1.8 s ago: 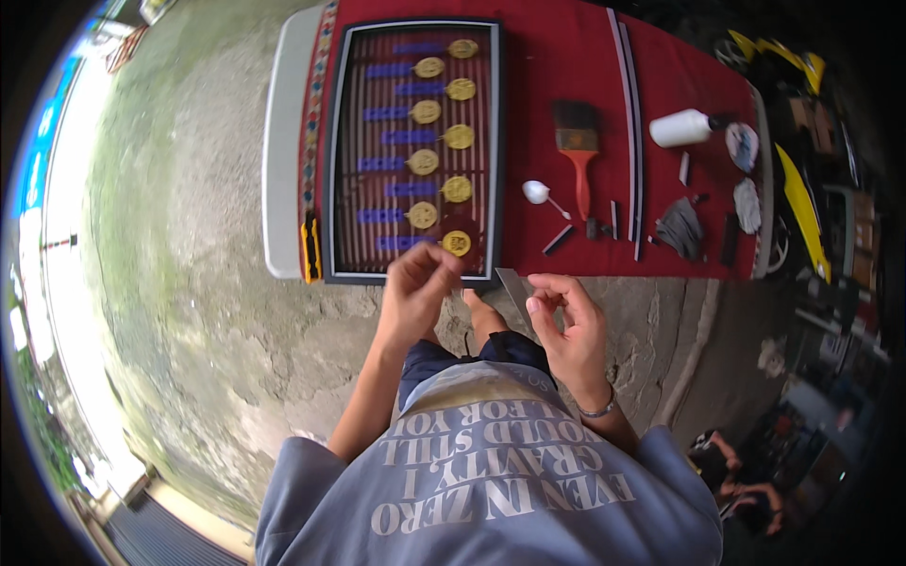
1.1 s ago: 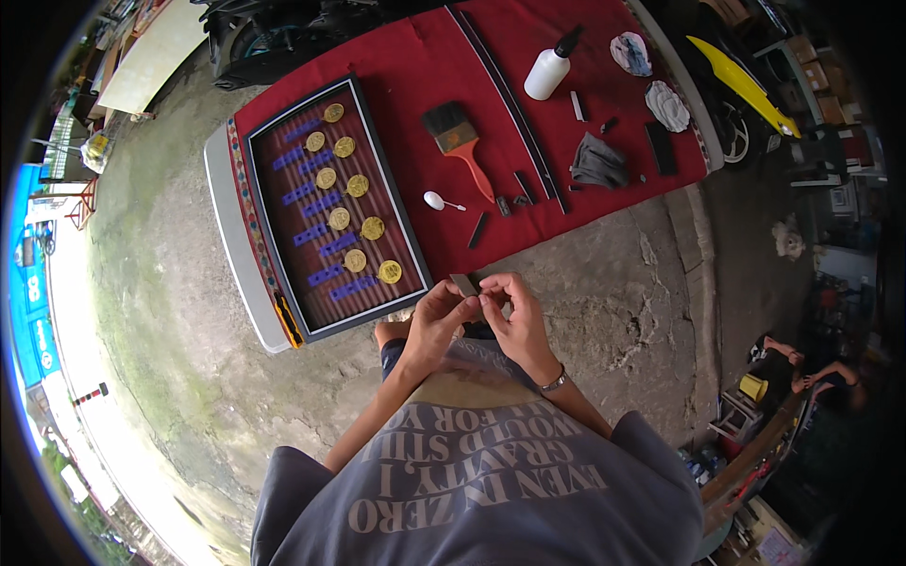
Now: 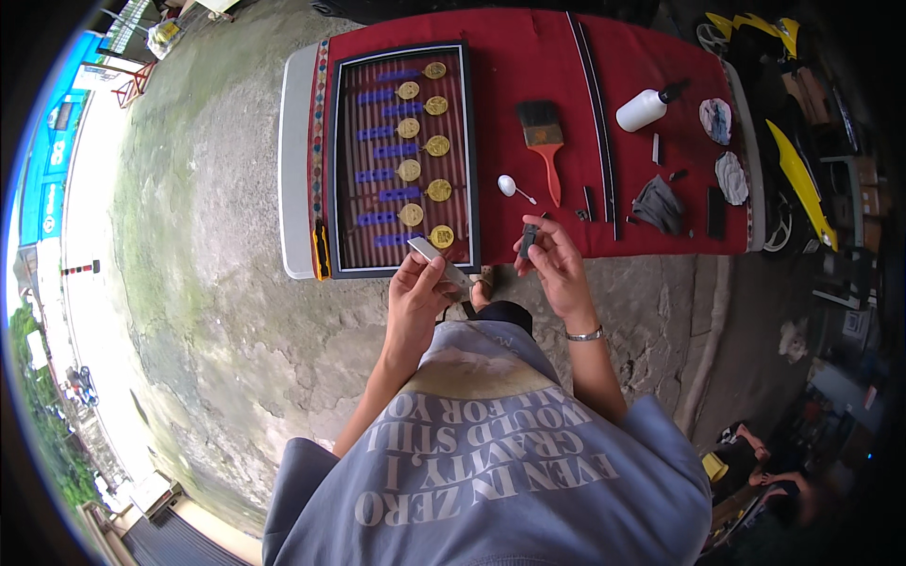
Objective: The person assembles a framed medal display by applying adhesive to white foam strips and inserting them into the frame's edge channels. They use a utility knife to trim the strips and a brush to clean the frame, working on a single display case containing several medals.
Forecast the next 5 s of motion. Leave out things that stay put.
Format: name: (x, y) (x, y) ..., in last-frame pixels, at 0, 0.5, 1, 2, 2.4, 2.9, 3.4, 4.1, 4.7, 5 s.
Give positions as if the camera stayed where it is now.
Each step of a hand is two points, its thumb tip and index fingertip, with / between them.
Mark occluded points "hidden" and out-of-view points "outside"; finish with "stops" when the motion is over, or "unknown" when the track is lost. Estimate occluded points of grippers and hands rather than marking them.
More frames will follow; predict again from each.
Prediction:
yellow and black utility knife: (321, 250) (321, 250) (321, 250) (321, 250) (320, 236) (275, 239) (214, 232) (202, 240) (243, 250) (256, 247)
metal snap-off knife blade: (426, 252) (396, 250) (364, 263) (422, 278) (446, 285) (347, 289) (322, 287) (320, 279) (303, 256) (287, 234)
small black blade slider: (528, 241) (434, 283) (392, 311) (418, 331) (428, 338) (368, 331) (348, 326) (347, 320) (332, 298) (328, 283)
left hand: (437, 260)/(434, 262) (394, 249)/(393, 250) (365, 268)/(363, 267) (333, 232)/(319, 218) (337, 245)/(329, 237) (292, 229)/(294, 224) (242, 207)/(259, 181) (223, 216)/(245, 177) (252, 229)/(283, 191) (261, 227)/(293, 192)
right hand: (532, 247)/(526, 217) (429, 298)/(430, 277) (383, 322)/(387, 307) (424, 318)/(419, 315) (436, 321)/(429, 317) (359, 317)/(361, 322) (336, 312)/(340, 318) (335, 305)/(338, 311) (323, 286)/(327, 290) (313, 300)/(331, 276)

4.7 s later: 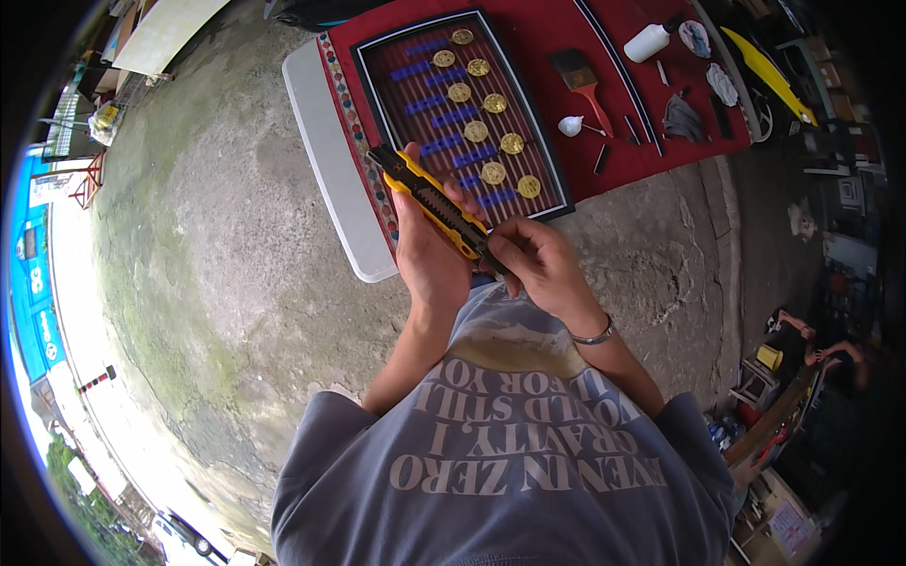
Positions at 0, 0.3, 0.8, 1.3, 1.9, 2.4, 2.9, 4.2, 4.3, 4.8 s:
black framed medal display case: (460, 125) (460, 125) (460, 125) (460, 125) (460, 125) (460, 125) (460, 125) (470, 146) (469, 147) (458, 136)
yellow and black utility knife: (429, 201) (444, 194) (523, 191) (617, 137) (652, 131) (648, 138) (615, 153) (634, 130) stops
metal snap-off knife blade: (450, 218) (436, 192) (450, 161) (502, 132) (556, 120) (579, 108) (578, 127) hidden hidden hidden
small black blade slider: (491, 259) (489, 240) (512, 228) (559, 181) (608, 154) (628, 161) hidden hidden hidden hidden
black knife end cap: (630, 140) (630, 140) (630, 140) (648, 151) (679, 173) (656, 180) hidden hidden hidden hidden
left hand: (391, 193)/(411, 147) (404, 188)/(425, 146) (475, 192)/(487, 173) (530, 160)/(544, 145) (580, 133)/(592, 129) (609, 135)/(620, 137) (615, 158)/(614, 157) (433, 260)/(430, 265) (434, 258)/(431, 265) (422, 256)/(422, 261)
right hand: (492, 241)/(492, 248) (492, 258)/(500, 227) (538, 207)/(539, 203) (615, 145)/(621, 140) (649, 186)/(650, 159) (650, 191)/(645, 168) (632, 173)/(620, 175) (577, 199)/(577, 205) (577, 200)/(577, 206) (566, 213)/(580, 204)

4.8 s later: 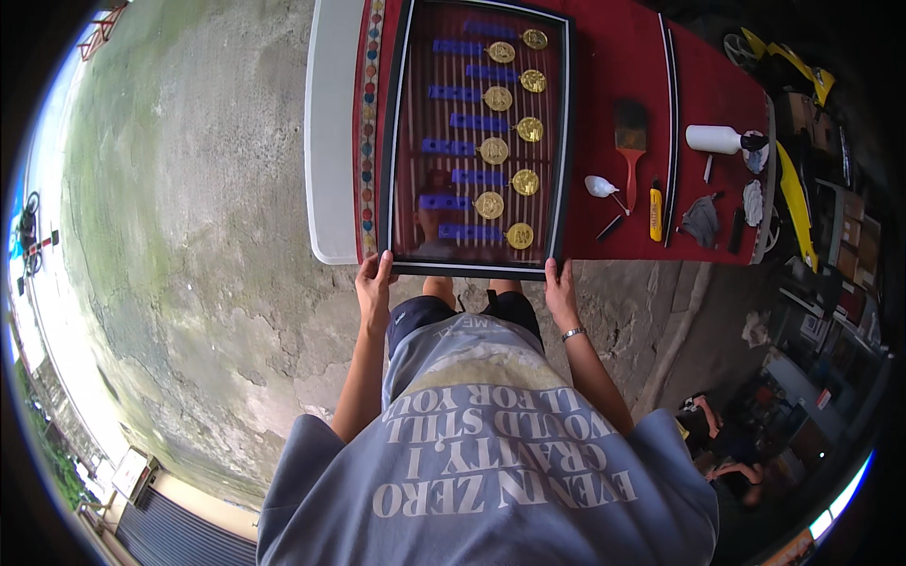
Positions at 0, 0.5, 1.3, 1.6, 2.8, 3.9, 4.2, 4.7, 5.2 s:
black framed medal display case: (478, 139) (473, 119) (521, 122) (541, 124) (574, 133) (580, 134) (587, 136) (593, 133) (480, 119)
left hand: (389, 253)/(387, 253) (371, 249)/(365, 245) (458, 313)/(416, 299) (510, 292)/(461, 257) (553, 258)/(512, 226) (562, 259)/(524, 226) (567, 256)/(529, 222) (573, 258)/(533, 226) (396, 204)/(369, 183)
right hand: (549, 259)/(565, 251) (557, 241)/(570, 238) (593, 207)/(619, 184) (606, 213)/(614, 203) (610, 190)/(613, 186) (605, 189)/(612, 185) (603, 192)/(608, 187) (608, 196)/(612, 188) (613, 218)/(618, 192)

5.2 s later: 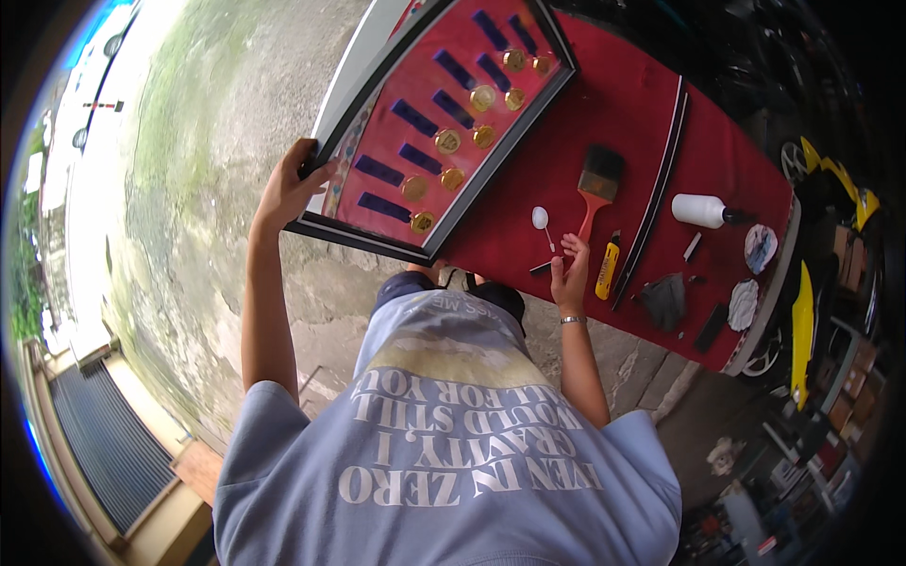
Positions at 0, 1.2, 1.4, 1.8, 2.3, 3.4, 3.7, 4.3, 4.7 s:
black framed medal display case: (442, 127) (463, 152) stops
small white glue bottle with thin nozzle: (539, 218) (541, 245) (509, 245) (485, 244) (560, 267) (611, 335) (606, 337) (604, 334) (622, 363)
left hand: (331, 165)/(325, 148) (381, 189)/(365, 190) (383, 185)/(363, 193) (385, 185)/(361, 190) (568, 280)/(575, 251) (610, 352)/(629, 323) (611, 356)/(620, 323) (604, 350)/(617, 319) (619, 374)/(637, 340)
right hand: (549, 255)/(569, 234) (530, 239)/(548, 240) (496, 243)/(524, 233) (466, 250)/(501, 233) (581, 291)/(603, 266) (658, 345)/(666, 338) (654, 345)/(661, 338) (651, 340)/(658, 333) (666, 353)/(666, 344)

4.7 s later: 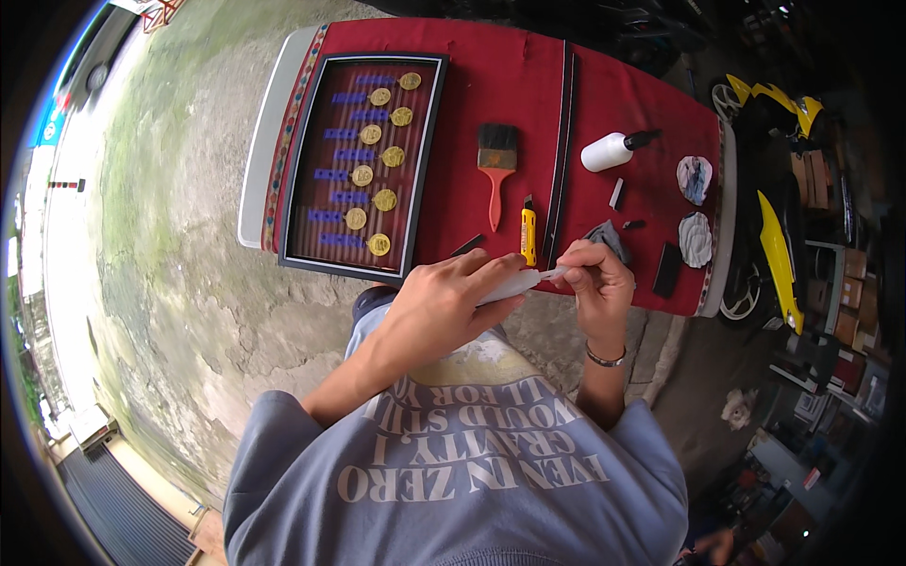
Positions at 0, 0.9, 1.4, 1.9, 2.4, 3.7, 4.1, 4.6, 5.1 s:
small white glue bottle with thin nozzle: (507, 286) (508, 298) (506, 300) (509, 303) (506, 305) (498, 265) (493, 245) (545, 175) (547, 172)
left hand: (514, 302)/(519, 260) (526, 318)/(524, 273) (526, 319)/(523, 273) (526, 319)/(524, 272) (520, 324)/(517, 283) (509, 277)/(509, 261) (496, 254)/(493, 223) (303, 266)/(311, 263) (273, 251)/(275, 253)
right hand: (564, 269)/(562, 261) (586, 274)/(574, 263) (587, 274)/(574, 268) (581, 278)/(572, 268) (574, 287)/(568, 276) (575, 263)/(579, 226) (480, 256)/(492, 235) (541, 174)/(551, 170) (550, 178)/(564, 176)

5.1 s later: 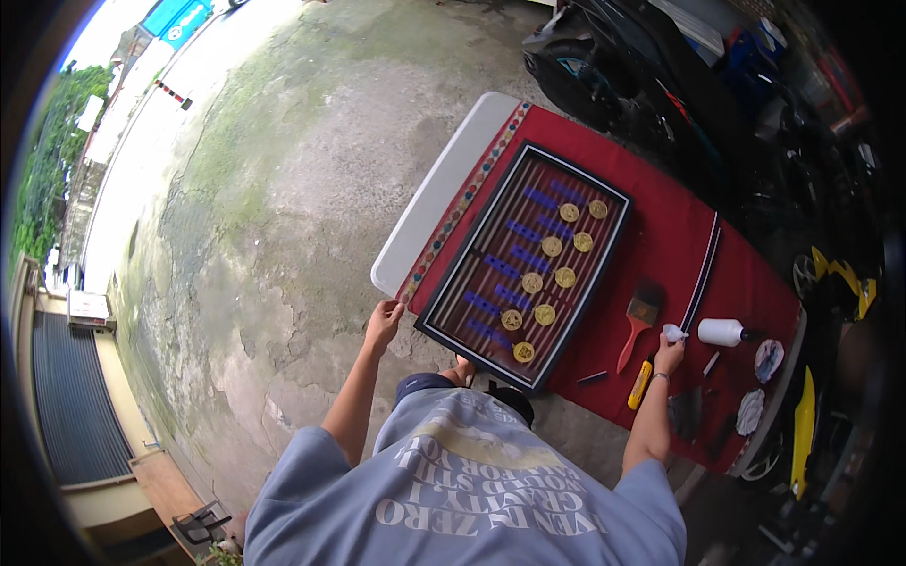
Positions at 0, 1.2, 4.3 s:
black framed medal display case: (527, 266) (529, 239) (534, 260)
left hand: (402, 303)/(398, 303) (427, 312)/(421, 292) (473, 262)/(448, 271)
right hand: (663, 332)/(673, 333) (526, 359)/(544, 354) (564, 329)/(575, 354)

